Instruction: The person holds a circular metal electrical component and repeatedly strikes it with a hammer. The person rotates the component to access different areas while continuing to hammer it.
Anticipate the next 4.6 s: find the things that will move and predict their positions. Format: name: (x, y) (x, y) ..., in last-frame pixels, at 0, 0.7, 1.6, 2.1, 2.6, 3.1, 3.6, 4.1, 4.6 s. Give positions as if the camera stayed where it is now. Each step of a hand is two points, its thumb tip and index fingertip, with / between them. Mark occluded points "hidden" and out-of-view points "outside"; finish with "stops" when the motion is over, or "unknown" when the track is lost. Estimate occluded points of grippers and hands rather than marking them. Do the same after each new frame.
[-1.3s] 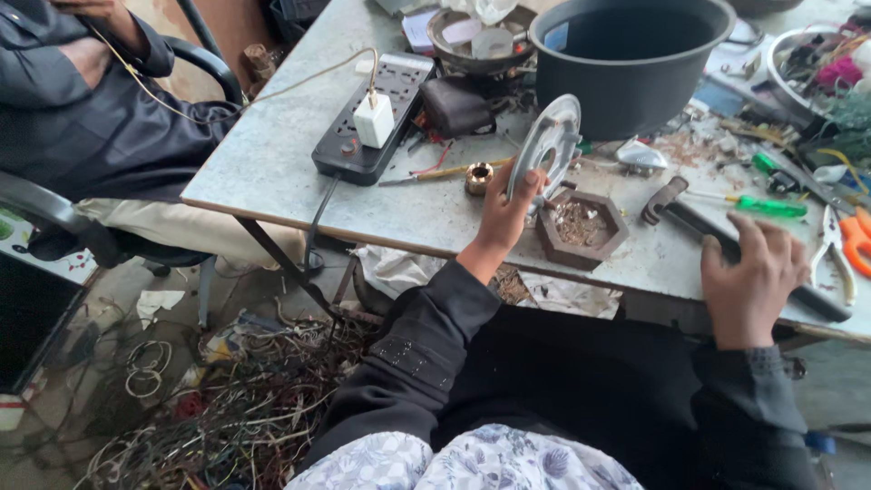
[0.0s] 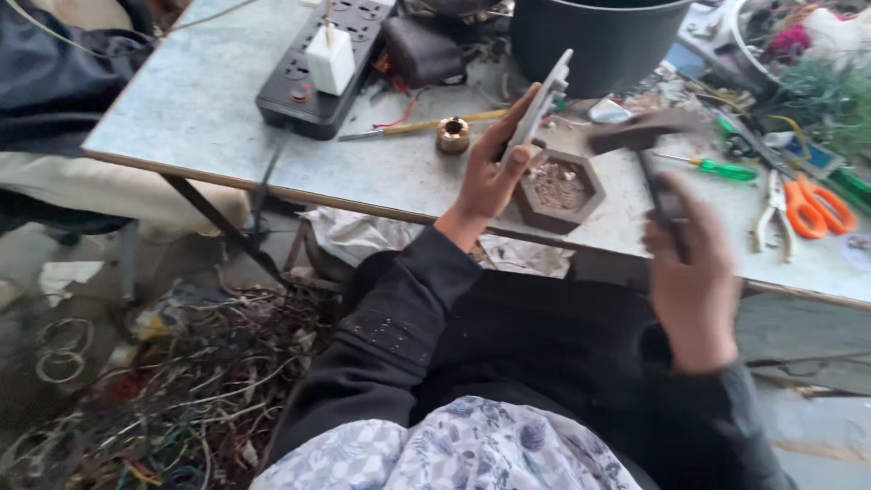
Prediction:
round silver metal plate: (540, 106) (536, 105) (524, 109) (448, 123) (421, 236) (421, 272) (422, 274) (409, 247) (524, 92)
claw hammer: (661, 191) (590, 191) (598, 213) (622, 282) (546, 333) (534, 360) (539, 354) (573, 323) (628, 282)
left hand: (520, 155)/(529, 94) (519, 148)/(529, 92) (504, 141)/(512, 94) (396, 149)/(435, 123) (319, 288)/(402, 270) (302, 339)/(399, 305) (310, 333)/(411, 304) (367, 300)/(411, 250) (497, 132)/(508, 75)
right hand: (648, 230)/(666, 179) (607, 226)/(603, 184) (607, 244)/(612, 200) (617, 287)/(608, 269) (565, 341)/(512, 324) (554, 382)/(502, 367) (551, 378)/(504, 365) (588, 329)/(549, 309) (618, 284)/(629, 247)

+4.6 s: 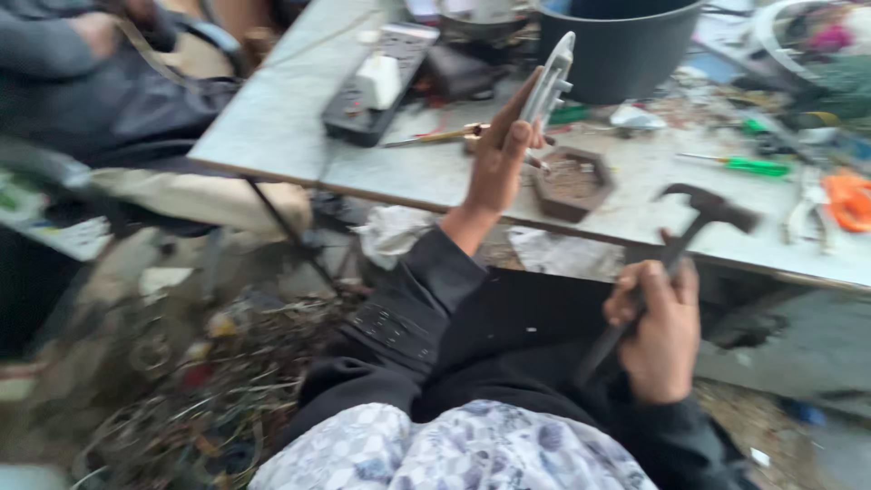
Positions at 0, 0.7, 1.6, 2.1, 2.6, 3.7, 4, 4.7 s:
round silver metal plate: (547, 90) (565, 101) (559, 99) (552, 107) (515, 124) (561, 100) (554, 104) (522, 115)
claw hammer: (663, 265) (650, 235) (613, 195) (635, 229) (637, 226) (612, 193) (609, 194) (699, 231)
left hand: (522, 126)/(535, 78) (541, 132)/(556, 86) (538, 134)/(556, 86) (522, 132)/(537, 90) (537, 161)/(531, 129) (593, 42)/(592, 89) (575, 54)/(578, 93) (477, 98)/(502, 95)
right hand: (651, 267)/(664, 232) (640, 273)/(661, 222) (621, 227)/(618, 178) (633, 257)/(643, 208) (634, 255)/(647, 203) (610, 220)/(611, 169) (611, 226)/(617, 175) (702, 232)/(697, 205)

